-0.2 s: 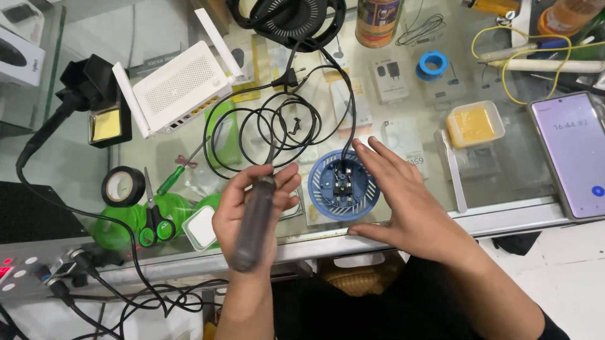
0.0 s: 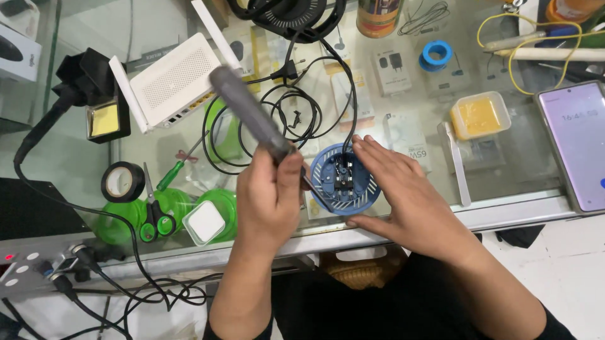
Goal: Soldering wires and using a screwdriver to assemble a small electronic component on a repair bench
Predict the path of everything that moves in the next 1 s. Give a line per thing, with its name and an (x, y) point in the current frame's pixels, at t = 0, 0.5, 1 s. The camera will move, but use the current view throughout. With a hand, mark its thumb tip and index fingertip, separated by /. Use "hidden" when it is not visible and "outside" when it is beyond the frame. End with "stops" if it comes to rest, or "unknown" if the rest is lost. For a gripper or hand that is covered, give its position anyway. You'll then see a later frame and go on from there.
screwdriver with dark gray handle: (268, 135) (299, 127) (299, 128)
left hand: (294, 159)/(294, 158) (325, 148)/(313, 147) (326, 149)/(314, 147)

